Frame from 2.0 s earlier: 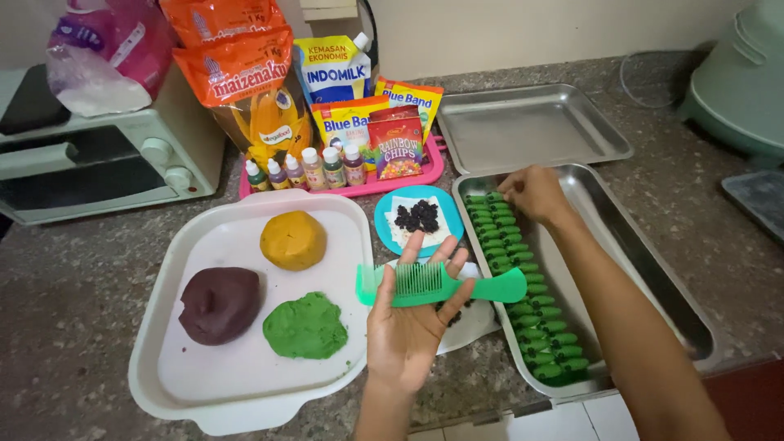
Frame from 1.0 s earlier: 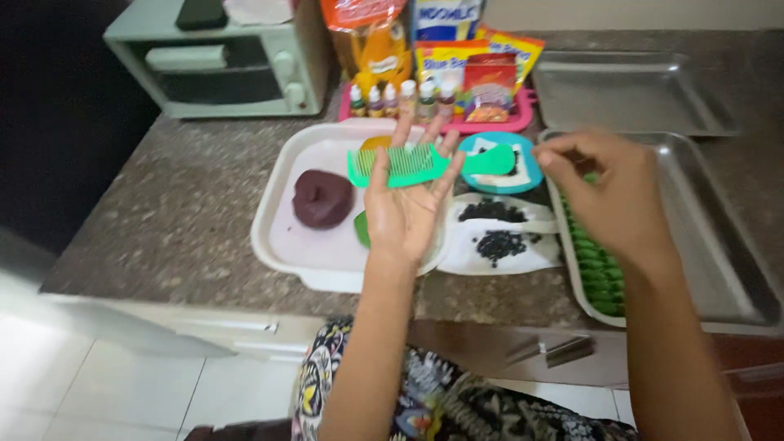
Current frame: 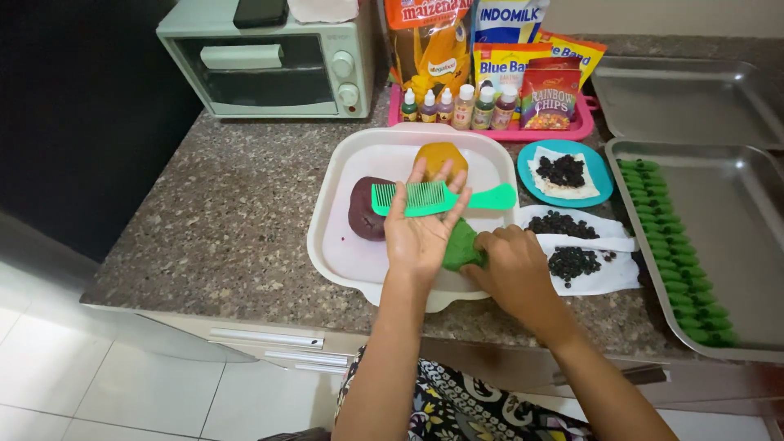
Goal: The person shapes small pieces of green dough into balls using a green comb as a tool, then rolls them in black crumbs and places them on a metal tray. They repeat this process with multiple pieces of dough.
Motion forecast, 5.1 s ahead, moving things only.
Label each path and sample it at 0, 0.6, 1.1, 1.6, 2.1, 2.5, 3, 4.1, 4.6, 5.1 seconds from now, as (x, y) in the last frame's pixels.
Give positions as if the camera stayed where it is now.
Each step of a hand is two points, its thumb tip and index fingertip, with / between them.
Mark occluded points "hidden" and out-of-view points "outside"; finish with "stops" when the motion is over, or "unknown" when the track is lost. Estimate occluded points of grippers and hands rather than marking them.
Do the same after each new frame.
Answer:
green plastic comb: (439, 200) (442, 202) (433, 203) (442, 204) (442, 206) (428, 186) (425, 188) (428, 189) (481, 205) (471, 207)
small green dough piece: hidden hidden hidden (440, 231) (422, 226) (409, 221) (406, 223) (408, 225) (462, 240) (459, 241)
left hand: (398, 181)/(422, 160) (401, 186)/(424, 166) (388, 187)/(413, 166) (404, 188)/(428, 166) (402, 193)/(424, 171) (382, 170)/(407, 146) (379, 172)/(404, 149) (380, 175)/(405, 150) (445, 185)/(473, 160) (434, 190)/(462, 163)
right hand: (464, 268)/(481, 252) (474, 261)/(477, 256) (486, 258)/(487, 259) (447, 232)/(448, 218) (438, 248)/(418, 244) (482, 220)/(477, 217) (463, 220)/(461, 218) (465, 219)/(469, 219) (477, 231)/(464, 231) (447, 240)/(444, 232)

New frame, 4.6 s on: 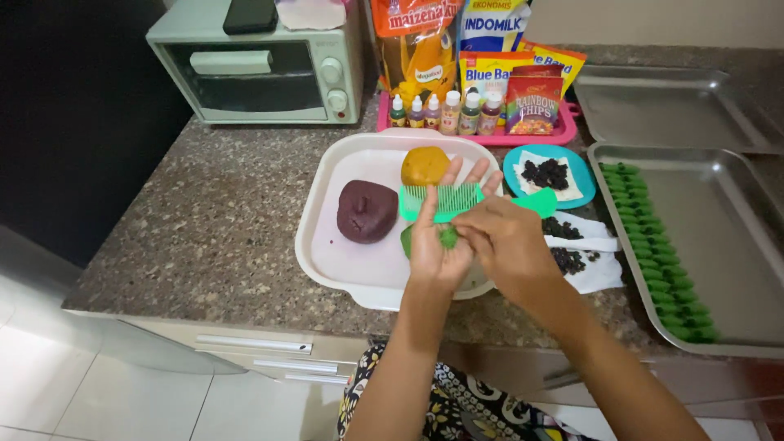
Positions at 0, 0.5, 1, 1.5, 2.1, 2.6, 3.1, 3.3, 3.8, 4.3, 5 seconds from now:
green plastic comb: (466, 202) (456, 205) (457, 206) (461, 211) (466, 212) (466, 212) (461, 213) (468, 218) (461, 215) (466, 214) (522, 233)
small green dough piece: (447, 236) (444, 237) (442, 238) (444, 241) (447, 245) (450, 241) (440, 247) (442, 249) (446, 253) (447, 251) hidden
left hand: (431, 182)/(458, 159) (419, 187)/(447, 162) (424, 187)/(453, 165) (431, 190)/(464, 171) (423, 193)/(459, 171) (431, 190)/(464, 171) (417, 195)/(452, 174) (430, 198)/(466, 181) (422, 197)/(456, 175) (426, 194)/(462, 175) (418, 185)/(456, 169)
right hand: (461, 226)/(448, 226) (433, 235)/(429, 227) (451, 232)/(437, 225) (440, 240)/(435, 233) (445, 251)/(441, 238) (454, 247)/(450, 238) (439, 253)/(435, 241) (443, 252)/(438, 250) (452, 251)/(440, 241) (448, 256)/(442, 246) (409, 188)/(391, 137)

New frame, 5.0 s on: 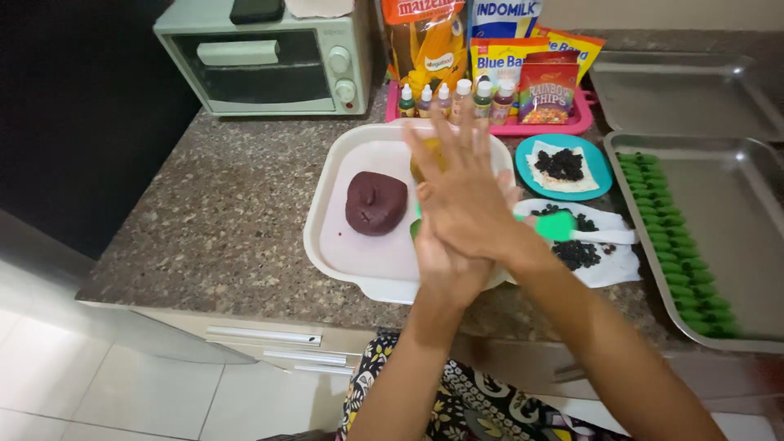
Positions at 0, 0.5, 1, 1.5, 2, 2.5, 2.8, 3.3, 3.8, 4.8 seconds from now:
green plastic comb: (539, 224) (531, 222) (461, 208) (486, 209) (526, 218) (459, 211) (538, 218) (468, 218) (474, 218) (481, 220)
small green dough piece: hidden hidden (465, 253) (464, 251) (463, 248) (462, 246) (463, 236) (465, 220) (466, 205) (474, 201)
left hand: (430, 174)/(470, 157) (408, 179)/(467, 150) (404, 182)/(459, 161) (411, 189)/(445, 157) (406, 185)/(462, 155) (410, 198)/(456, 165) (420, 184)/(469, 153) (442, 197)/(482, 175) (430, 188)/(459, 164) (458, 182)/(476, 162)
right hand: (421, 177)/(403, 124) (437, 182)/(427, 132) (480, 164)/(451, 108) (410, 208)/(401, 173) (433, 184)/(434, 140) (465, 173)/(458, 129) (441, 196)/(439, 147) (463, 126)/(466, 93) (464, 173)/(448, 167) (472, 132)/(461, 134)

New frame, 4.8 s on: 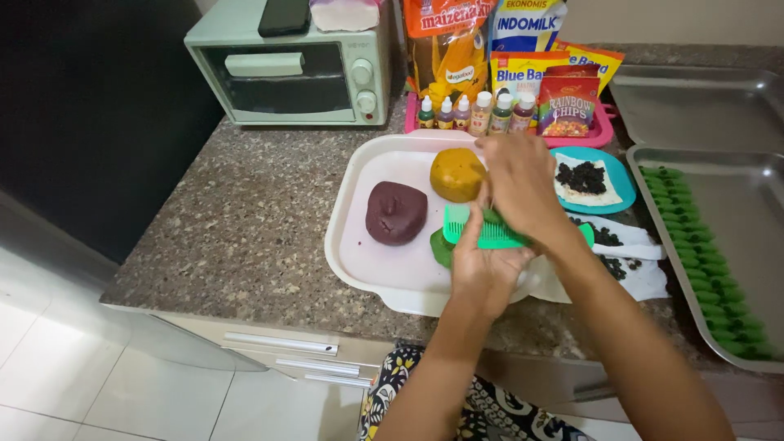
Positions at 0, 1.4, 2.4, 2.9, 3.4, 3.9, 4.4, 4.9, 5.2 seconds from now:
green plastic comb: (500, 234) (500, 235) (518, 236) (531, 248) (524, 248) (535, 251) (523, 243) (534, 251) (532, 251)
small green dough piece: (492, 216) (494, 221) (503, 222) (521, 232) (522, 233) (532, 235) (511, 240) (532, 232) (529, 231)
left hand: (476, 197)/(494, 177) (471, 200)/(491, 177) (482, 205)/(504, 184) (502, 216)/(523, 196) (501, 214)/(520, 192) (509, 217)/(532, 197) (482, 209)/(512, 188) (510, 218)/(534, 198) (508, 218)/(533, 199)
right hand: (491, 149)/(479, 150) (506, 230)/(506, 211) (555, 216)/(547, 199) (573, 240)/(559, 228) (549, 260)/(538, 237) (546, 262)/(544, 221) (521, 298)/(521, 243) (543, 266)/(542, 220) (544, 266)/(540, 220)

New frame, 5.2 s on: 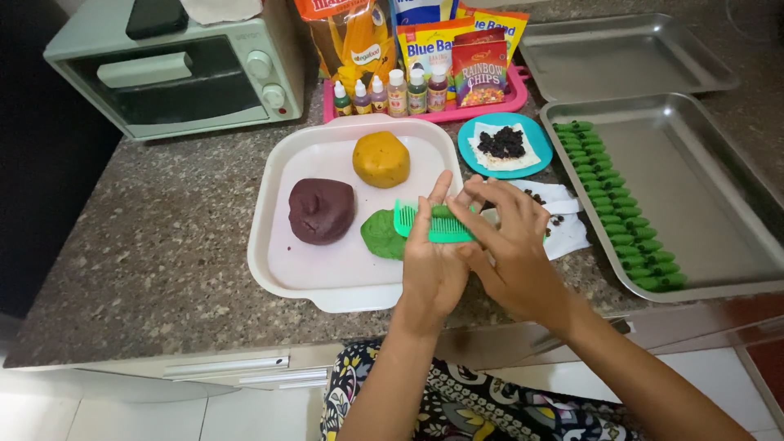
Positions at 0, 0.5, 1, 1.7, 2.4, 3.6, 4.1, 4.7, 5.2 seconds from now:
green plastic comb: (452, 229) (458, 230) (454, 222) (444, 217) (423, 212) (493, 243) (484, 240) (488, 242) (492, 247)
small green dough piece: (442, 211) (443, 212) (429, 210) (416, 208) (394, 205) (489, 228) hidden hidden hidden
left hand: (422, 200)/(447, 176) (424, 202)/(449, 178) (409, 195)/(433, 172) (396, 197)/(420, 171) (373, 196)/(392, 166) (470, 211)/(494, 188) (463, 212)/(489, 189) (465, 215)/(491, 190) (472, 212)/(498, 188)
right hand: (454, 246)/(446, 199) (463, 241)/(445, 206) (550, 170)/(537, 154) (548, 225)/(543, 224) (494, 237)/(493, 236) (491, 218)/(488, 214) (484, 222)/(470, 215) (489, 219)/(479, 214) (492, 223)/(485, 224)

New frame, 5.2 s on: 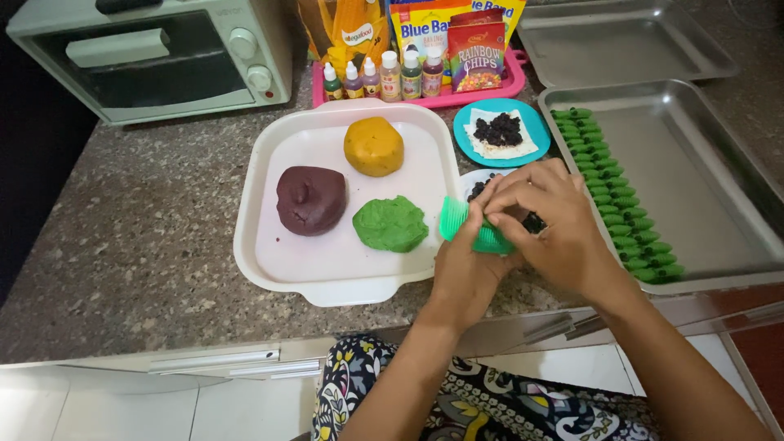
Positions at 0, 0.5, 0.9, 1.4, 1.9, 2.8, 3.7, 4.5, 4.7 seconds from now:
right hand: (491, 214)/(484, 214) (499, 202)/(491, 208) (488, 206)/(487, 210) (500, 203)/(494, 214) (496, 208)/(492, 215) (505, 202)/(498, 218) (481, 208)/(470, 207) stops

